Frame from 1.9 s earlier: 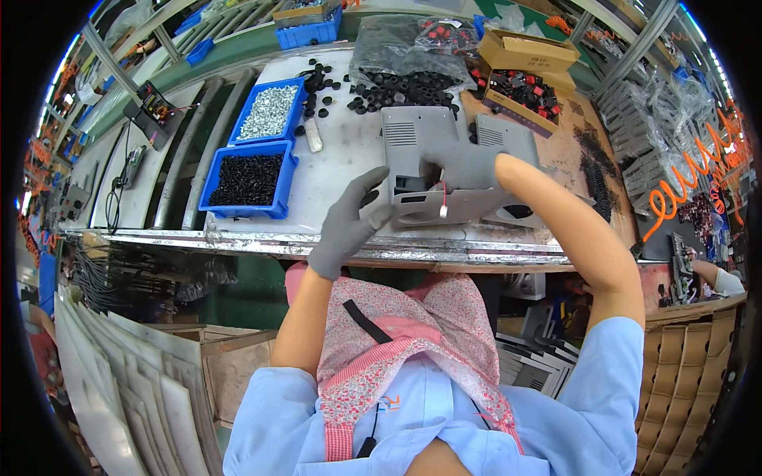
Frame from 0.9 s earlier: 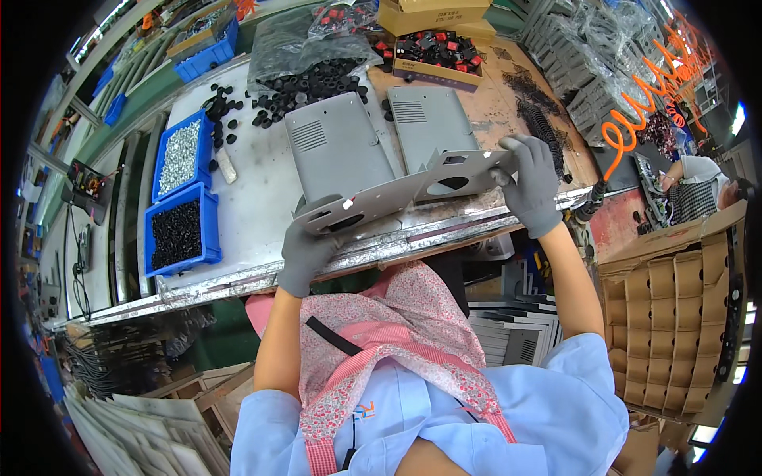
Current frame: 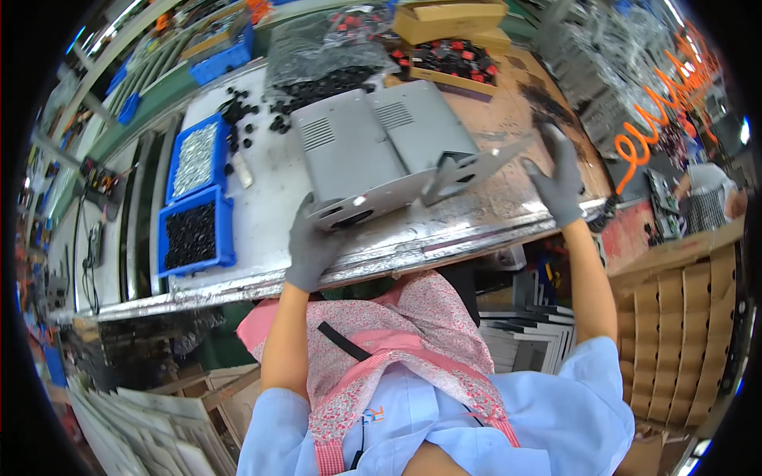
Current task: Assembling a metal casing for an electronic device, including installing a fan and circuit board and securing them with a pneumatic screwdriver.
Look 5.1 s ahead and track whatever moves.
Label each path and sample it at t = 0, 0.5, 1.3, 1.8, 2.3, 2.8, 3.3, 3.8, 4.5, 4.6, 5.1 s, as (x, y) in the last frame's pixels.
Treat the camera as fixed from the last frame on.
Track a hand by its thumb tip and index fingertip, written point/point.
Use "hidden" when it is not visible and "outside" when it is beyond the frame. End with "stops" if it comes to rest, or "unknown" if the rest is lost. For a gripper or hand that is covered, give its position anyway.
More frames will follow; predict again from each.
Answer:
round wire fan grille: hidden hidden hidden (485, 219) (403, 244) (356, 234) stops
round wire fan grille: hidden hidden hidden (492, 218) (417, 243) (458, 203) (455, 198) (461, 218) stops
pneumatic screwdriver: (601, 217) (601, 217) (601, 217) (601, 217) (601, 217) (601, 217) (601, 217) hidden hidden hidden (575, 265)
left hand: (358, 229)/(351, 205) (358, 225)/(346, 196) (349, 226)/(337, 193) (329, 250)/(306, 230) (381, 244)/(384, 242) (344, 244)/(344, 224) (350, 236)/(325, 229) (290, 235)/(276, 226) (211, 212)/(196, 215) (218, 210)/(203, 219) (178, 208)/(192, 211)
right hand: (526, 162)/(549, 130) (537, 165)/(550, 151) (555, 185)/(581, 178) (467, 236)/(497, 192) (400, 266)/(420, 210) (473, 201)/(477, 186) (473, 194)/(484, 181) (590, 217)/(594, 202) (594, 217)/(599, 198) (597, 222)/(603, 203) (585, 282)/(580, 251)

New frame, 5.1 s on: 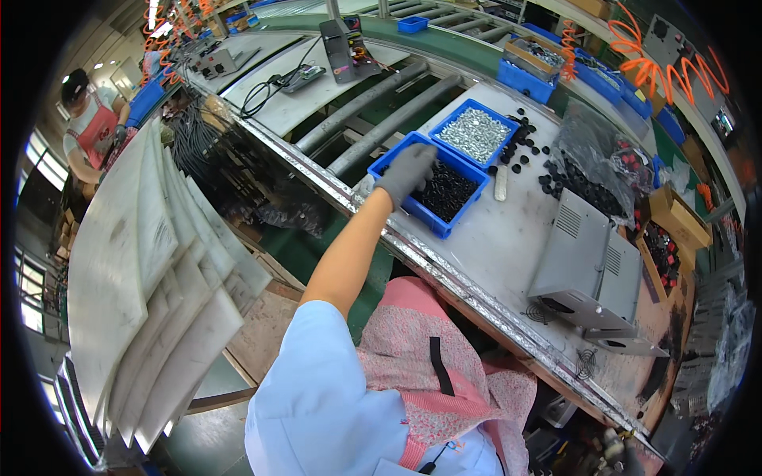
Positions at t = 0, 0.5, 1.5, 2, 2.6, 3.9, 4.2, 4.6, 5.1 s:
black cooling fan with wire: hidden hidden hidden hidden hidden (565, 298) (567, 309) (565, 317) (571, 301)
round wire fan grille: (537, 312) (537, 312) (537, 312) (537, 312) (541, 316) (561, 316) (565, 314) (560, 319) (566, 316)
pneumatic screwdriver: (614, 449) (527, 401) (509, 377) (513, 384) (540, 387) (550, 386) (555, 384) (556, 388) (554, 381)
handful of black screws: hidden (416, 162) (504, 303) (512, 319) hidden hidden hidden hidden hidden
left hand: (434, 150)/(436, 163) (418, 140)/(428, 142) (512, 284)/(511, 301) (523, 309)/(518, 308) (526, 310)/(521, 301) (565, 308)/(568, 304) (575, 304)/(571, 307) (572, 315)/(570, 314) (572, 301)/(571, 300)
right hand: (604, 466)/(618, 445) (516, 428)/(544, 389) (495, 399)/(525, 364) (505, 405)/(522, 375) (528, 403)/(552, 382) (538, 403)/(558, 380) (539, 408)/(566, 384) (539, 409)/(565, 391) (557, 396)/(570, 370)

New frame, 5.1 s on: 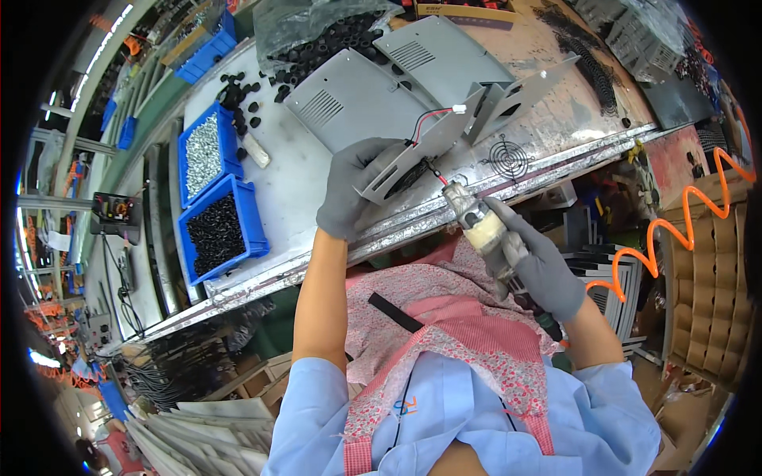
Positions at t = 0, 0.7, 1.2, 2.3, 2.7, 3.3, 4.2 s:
pneumatic screwdriver: (483, 233) (483, 234) (475, 269) (440, 285) (444, 287) (463, 281) (450, 274)
handful of black screws: hidden hidden (340, 211) (365, 236) hidden hidden hidden
left hand: (400, 155)/(405, 148) (390, 162)/(396, 142) (323, 190)/(340, 178) (338, 215)/(369, 222) (356, 219)/(370, 221) (405, 206)/(389, 153) (396, 198)/(382, 180)
right hand: (507, 238)/(490, 201) (501, 229)/(484, 198) (489, 278)/(477, 232) (455, 299)/(441, 255) (463, 291)/(442, 259) (481, 298)/(463, 245) (468, 273)/(448, 242)

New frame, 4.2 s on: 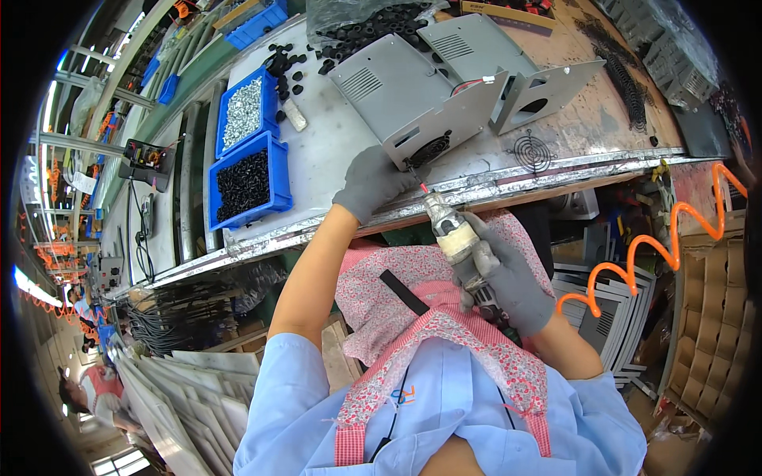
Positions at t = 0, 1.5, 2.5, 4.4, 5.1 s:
pneumatic screwdriver: (460, 246) (464, 254) (451, 259) (463, 242) (459, 238)
handful of black screws: hidden (361, 181) (385, 200) hidden (382, 186)
left hand: (420, 174)/(409, 156) (370, 158)/(381, 156) (363, 177)/(389, 180) (386, 161)/(399, 166) (376, 161)/(396, 163)
right hand: (476, 245)/(463, 219) (473, 269)/(471, 224) (457, 278)/(457, 233) (470, 253)/(469, 217) (467, 243)/(460, 216)

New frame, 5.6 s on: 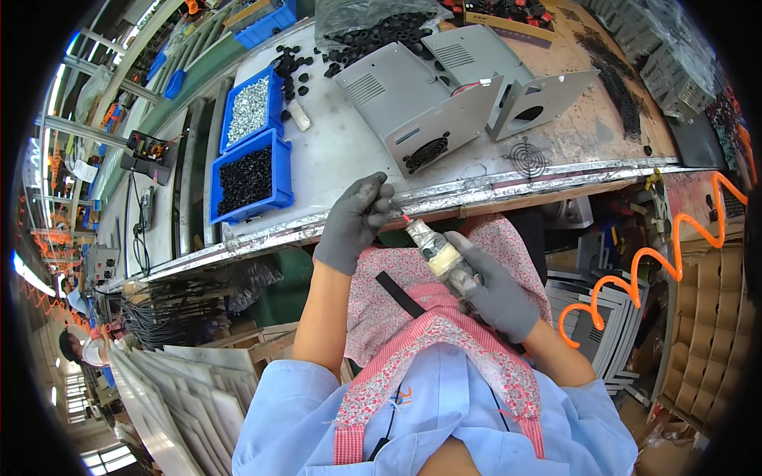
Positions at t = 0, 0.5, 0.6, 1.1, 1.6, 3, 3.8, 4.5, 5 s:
grey metal casing: (408, 107) (408, 107) (408, 107) (408, 107) (408, 107) (410, 107) (410, 105) (406, 104) (385, 89)
round wire fan grille: (426, 154) (426, 154) (426, 154) (426, 154) (426, 154) (428, 152) (427, 152) (426, 151) (377, 133)
pneumatic screwdriver: (445, 262) (451, 256) (451, 256) (446, 256) (453, 258) (498, 221) (501, 216) (497, 214) (491, 235)
handful of black screws: (373, 207) (380, 209) (381, 210) hidden hidden hidden hidden hidden (330, 179)
left hand: (364, 183)/(383, 175) (374, 189)/(390, 181) (376, 189)/(391, 180) (380, 181)/(401, 187) (392, 187)/(405, 195) (422, 173)/(418, 153) (423, 173)/(420, 153) (419, 172)/(415, 154) (304, 155)/(334, 150)
right hand: (455, 279)/(450, 241) (458, 269)/(458, 229) (458, 269)/(458, 229) (455, 271)/(453, 231) (463, 274)/(459, 235) (510, 217)/(499, 196) (535, 197)/(490, 216) (529, 200)/(490, 201) (506, 228)/(498, 206)

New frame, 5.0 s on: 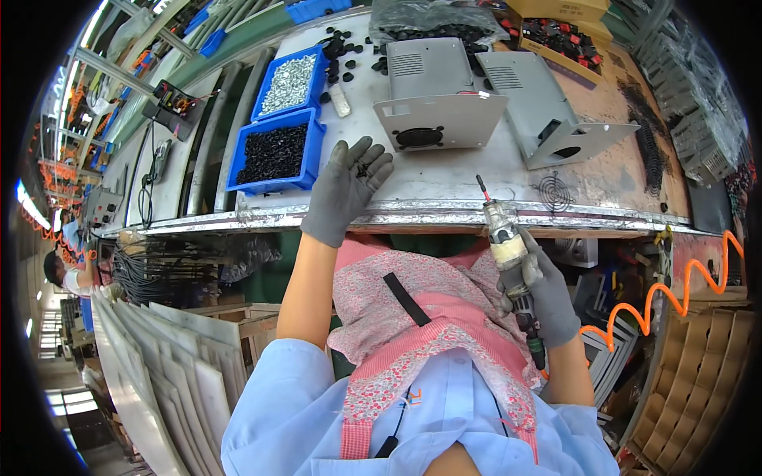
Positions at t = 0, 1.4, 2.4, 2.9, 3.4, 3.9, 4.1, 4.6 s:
round wire fan grille: (554, 193) (554, 193) (554, 193) (554, 193) (554, 193) (546, 184) stops
pneumatic screwdriver: (510, 258) (503, 262) (505, 270) (517, 279) (564, 274) (587, 276) (581, 274) (575, 267)
handful of black screws: (361, 171) hidden (467, 196) hidden hidden hidden hidden hidden
left hand: (341, 142)/(370, 143) (238, 145)/(247, 139) (471, 168)/(476, 186) (500, 177)/(496, 185) (529, 209)/(539, 171) (542, 215)/(532, 191) (539, 187)/(528, 189) (542, 195)/(535, 186)
right hand: (527, 255)/(519, 232) (515, 269)/(512, 240) (518, 282)/(513, 247) (537, 288)/(518, 256) (576, 286)/(573, 250) (599, 289)/(596, 259) (593, 284)/(588, 255) (588, 277)/(582, 247)

